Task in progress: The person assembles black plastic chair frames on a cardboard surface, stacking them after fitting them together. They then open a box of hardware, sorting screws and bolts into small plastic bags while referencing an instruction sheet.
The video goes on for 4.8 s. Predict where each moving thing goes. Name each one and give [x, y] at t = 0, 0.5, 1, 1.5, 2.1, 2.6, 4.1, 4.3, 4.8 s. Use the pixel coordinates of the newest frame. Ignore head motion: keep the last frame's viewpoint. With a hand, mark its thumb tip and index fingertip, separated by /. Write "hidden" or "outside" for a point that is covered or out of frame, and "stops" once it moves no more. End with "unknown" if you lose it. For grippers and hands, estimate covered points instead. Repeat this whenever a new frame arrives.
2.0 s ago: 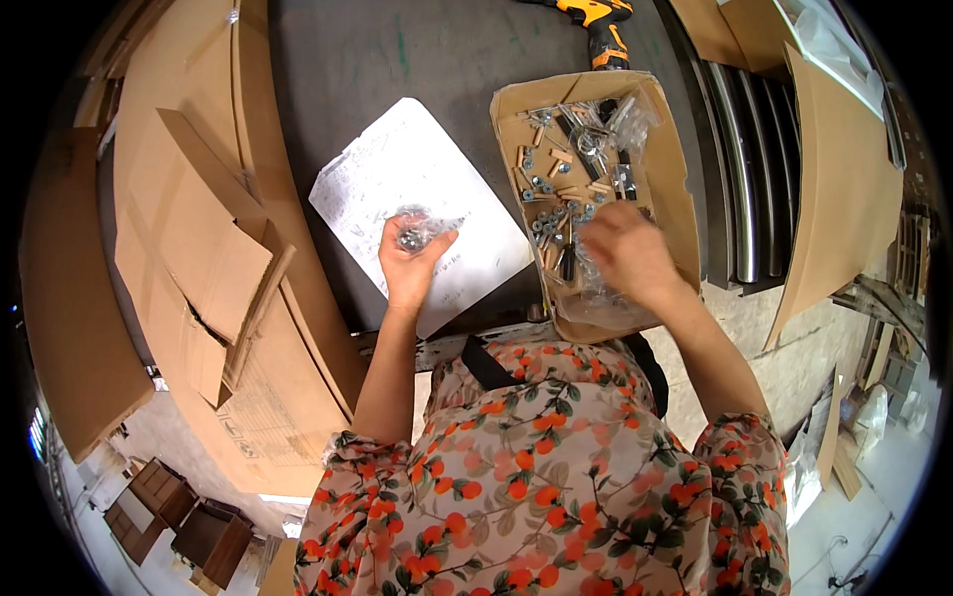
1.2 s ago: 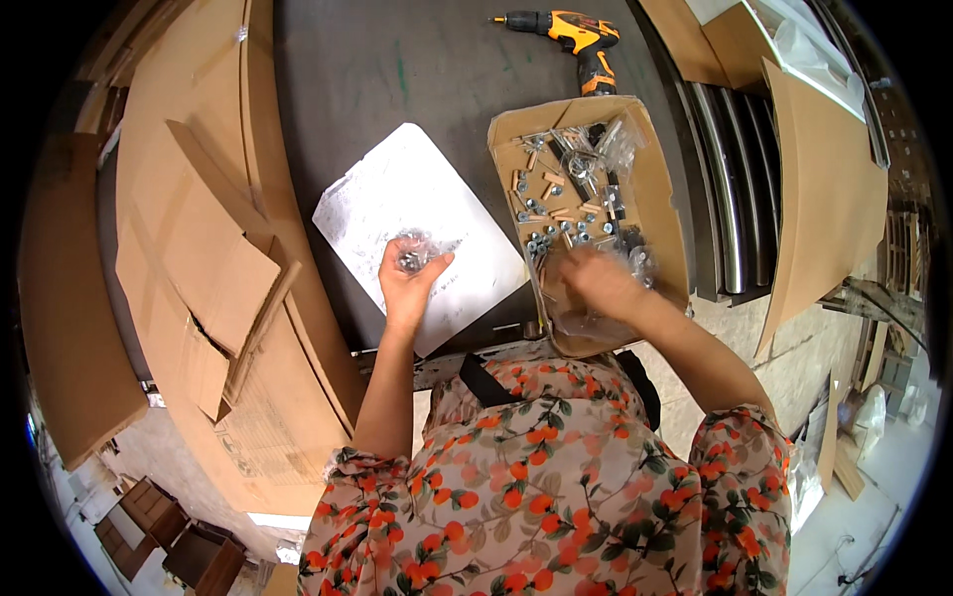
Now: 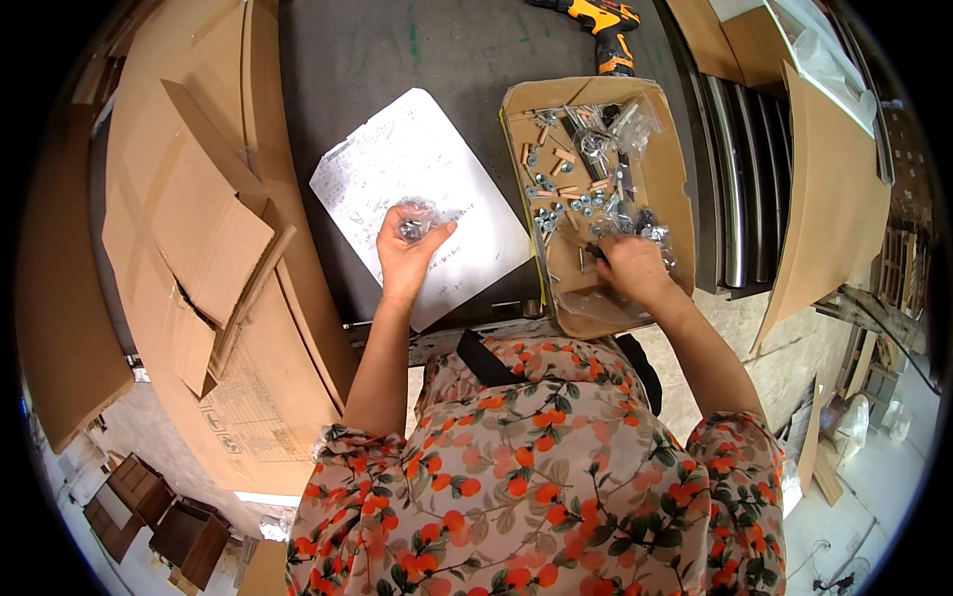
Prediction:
clear bag of metal fittings: [648, 235] [632, 217] [640, 238] stops
right hand: [603, 259]/[610, 254] [618, 251]/[619, 248] [576, 265]/[585, 262] [585, 275]/[575, 267] [556, 246]/[554, 238] [565, 243]/[560, 237] [531, 181]/[540, 177] [529, 182]/[542, 177] [532, 185]/[533, 179]

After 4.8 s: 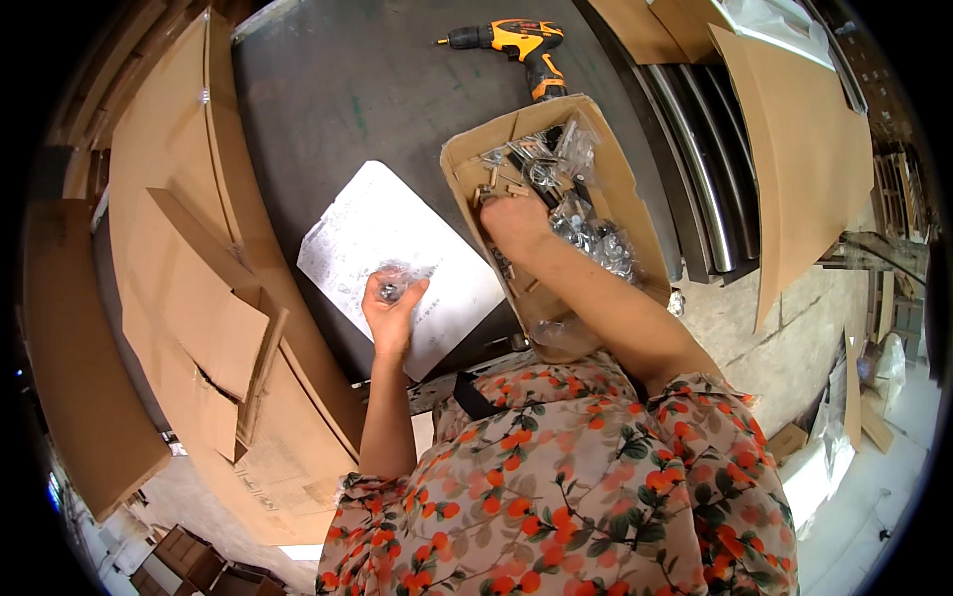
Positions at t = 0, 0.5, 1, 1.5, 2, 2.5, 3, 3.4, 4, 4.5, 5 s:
handful of long silver screws: hidden [605, 193] [603, 186] [601, 179] [598, 172] [602, 167] [606, 162] [610, 158] hidden hidden hidden
right hand: [498, 226]/[498, 218] [594, 162]/[586, 176] [503, 167]/[504, 163] [564, 143]/[559, 146] [591, 155]/[579, 151] [541, 163]/[542, 162] [524, 154]/[532, 152] [596, 117]/[584, 128] [569, 205]/[577, 202] [547, 179]/[547, 174] [534, 166]/[540, 163]

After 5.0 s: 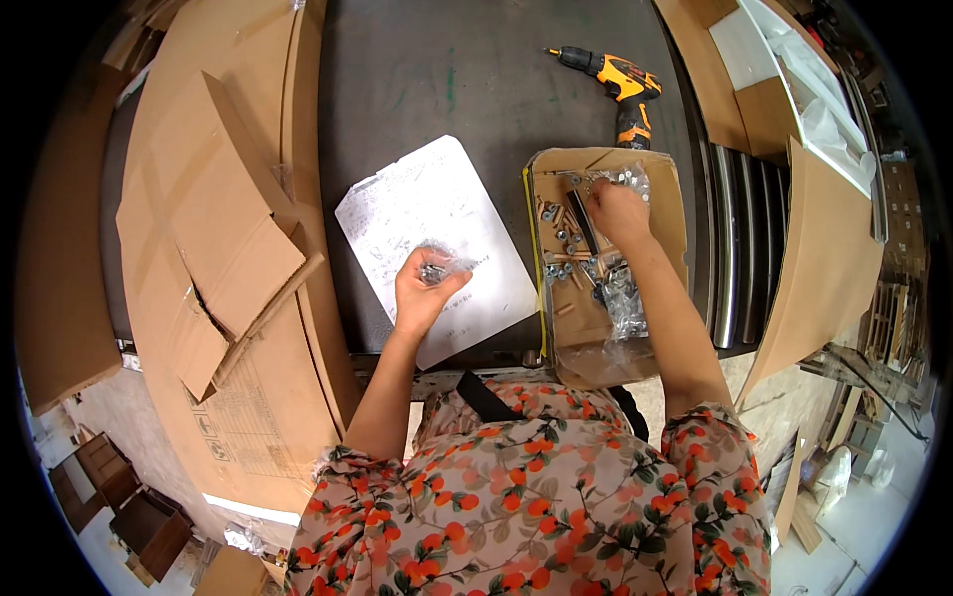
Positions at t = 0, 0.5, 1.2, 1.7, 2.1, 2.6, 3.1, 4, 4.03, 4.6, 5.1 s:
small clear bag of screws: [438, 267] [440, 264] [504, 261] [506, 288] [496, 284] [518, 294] [521, 299] [520, 282] [518, 282] stops
handful of long silver screws: hidden hidden hidden hidden hidden [569, 276] [539, 249] [564, 272] [561, 272] [521, 295] hidden
left hand: [466, 276]/[447, 268] [466, 274]/[447, 264] [521, 283]/[494, 241] [514, 297]/[503, 261] [531, 300]/[497, 259] [534, 302]/[519, 267] [529, 295]/[520, 256] [542, 299]/[513, 258] [542, 299]/[513, 258] [540, 303]/[507, 255] [540, 297]/[502, 254]
right hand: [594, 198]/[599, 197] [593, 194]/[598, 195] [593, 220]/[573, 243] [554, 297]/[525, 274] [549, 312]/[542, 295] [594, 268]/[575, 274] [539, 153]/[516, 176] [600, 198]/[555, 228] [599, 199]/[553, 227] [606, 238]/[533, 240] [569, 310]/[481, 235]

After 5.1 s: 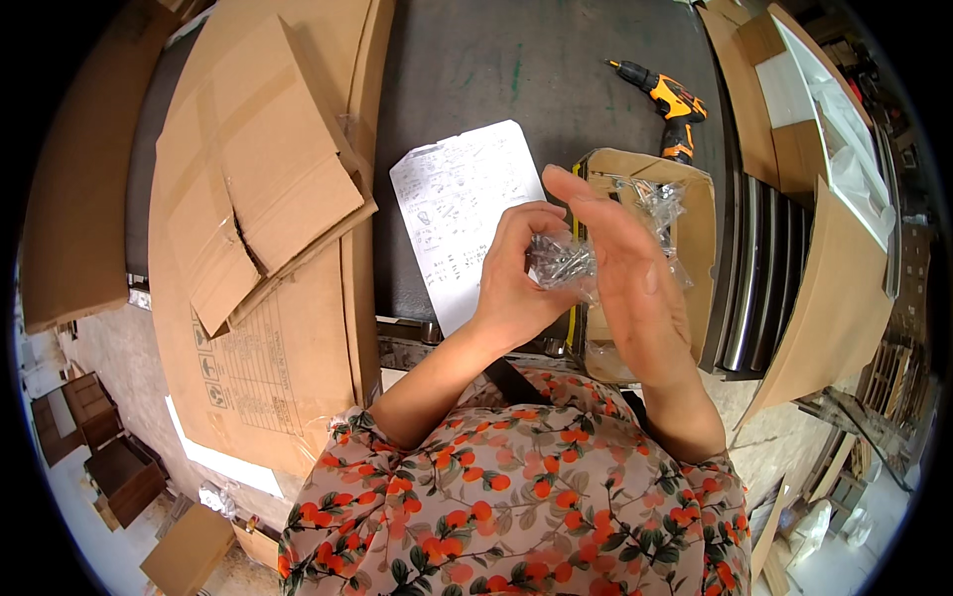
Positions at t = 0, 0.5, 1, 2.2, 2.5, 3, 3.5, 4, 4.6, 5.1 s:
small clear bag of screws: [563, 262] [501, 233] [473, 232] [478, 236] stops
crumpled clear plastic bag: [657, 201] [657, 201] [636, 216] [615, 300] stops
left hand: [588, 281]/[560, 233] [544, 260]/[514, 220] [499, 247]/[477, 226] [499, 249]/[480, 231] stops
right hand: [650, 267]/[570, 196] [721, 223]/[706, 219] [626, 243]/[639, 220] [645, 250]/[644, 248] [658, 233]/[661, 230] [664, 217]/[663, 211] [659, 221]/[658, 217] [639, 203]/[645, 205] [685, 236]/[674, 232] [663, 225]/[662, 215]

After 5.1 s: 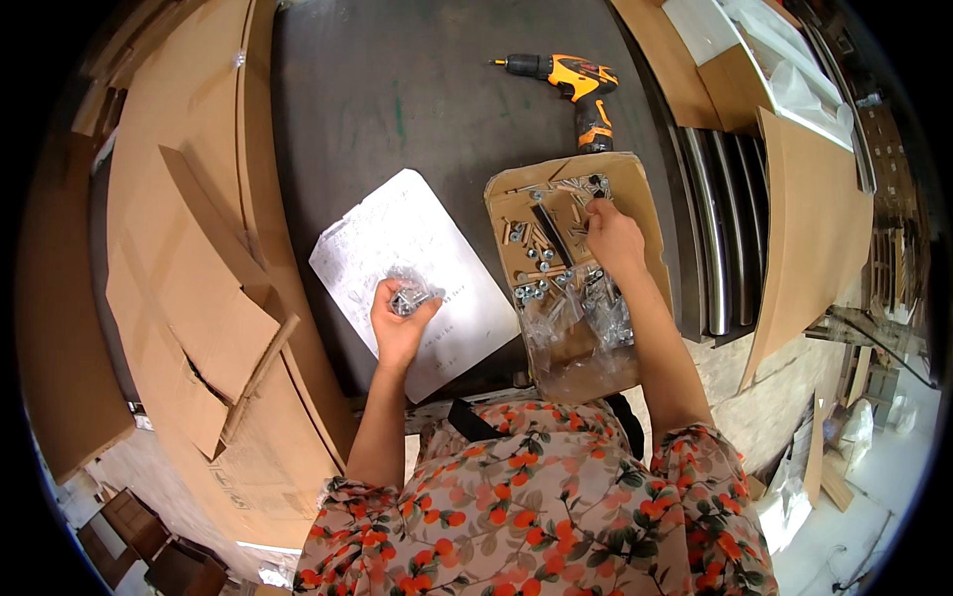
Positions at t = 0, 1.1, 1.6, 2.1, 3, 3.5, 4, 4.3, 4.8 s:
a few silver screws: hidden [603, 269] [660, 293] hidden hidden hidden hidden hidden hidden
clear bag of metal fittings: [606, 313] [606, 313] [619, 307] [604, 300] [591, 288] [572, 246] [552, 226] [536, 218] [536, 218]
right hand: [596, 214]/[594, 203] [608, 263]/[601, 263] [658, 286]/[647, 271] [606, 331]/[632, 303] [604, 312]/[599, 267] [586, 247]/[585, 209] [572, 259]/[569, 241] [577, 229]/[579, 222] [574, 280]/[584, 279]

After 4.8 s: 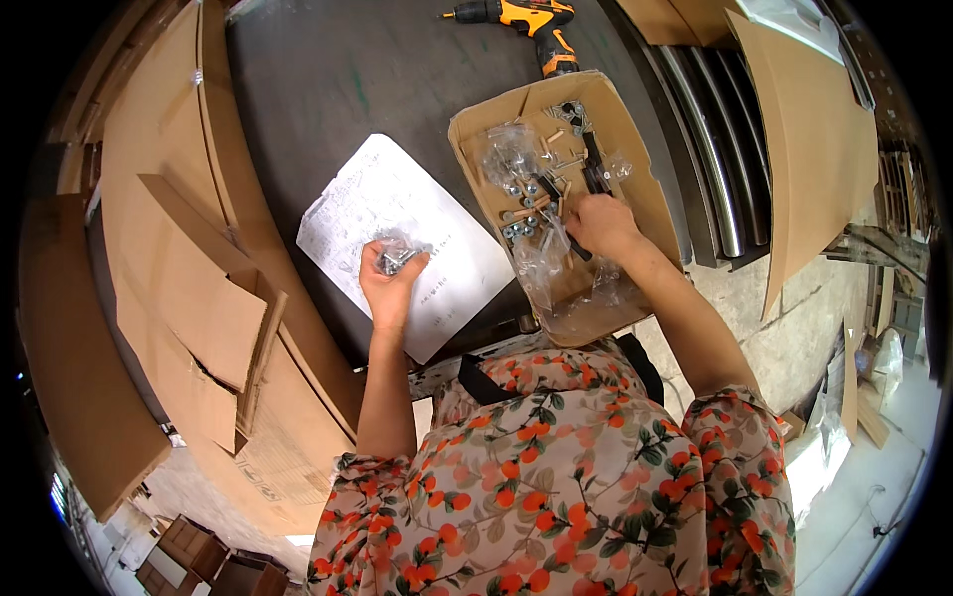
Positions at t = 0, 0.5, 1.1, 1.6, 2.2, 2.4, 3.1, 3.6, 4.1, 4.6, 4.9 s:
small clear bag of screws: [396, 255] [397, 257] [396, 258] [398, 259] [412, 254] stops
right hand: [570, 217]/[581, 214] [635, 187]/[600, 183] [612, 215]/[616, 216] [596, 245]/[607, 217] [616, 238]/[634, 197] [621, 238]/[640, 195] [623, 237]/[637, 199] [623, 236]/[635, 198] [623, 227]/[633, 198] [624, 234]/[642, 222] [624, 225]/[637, 219]

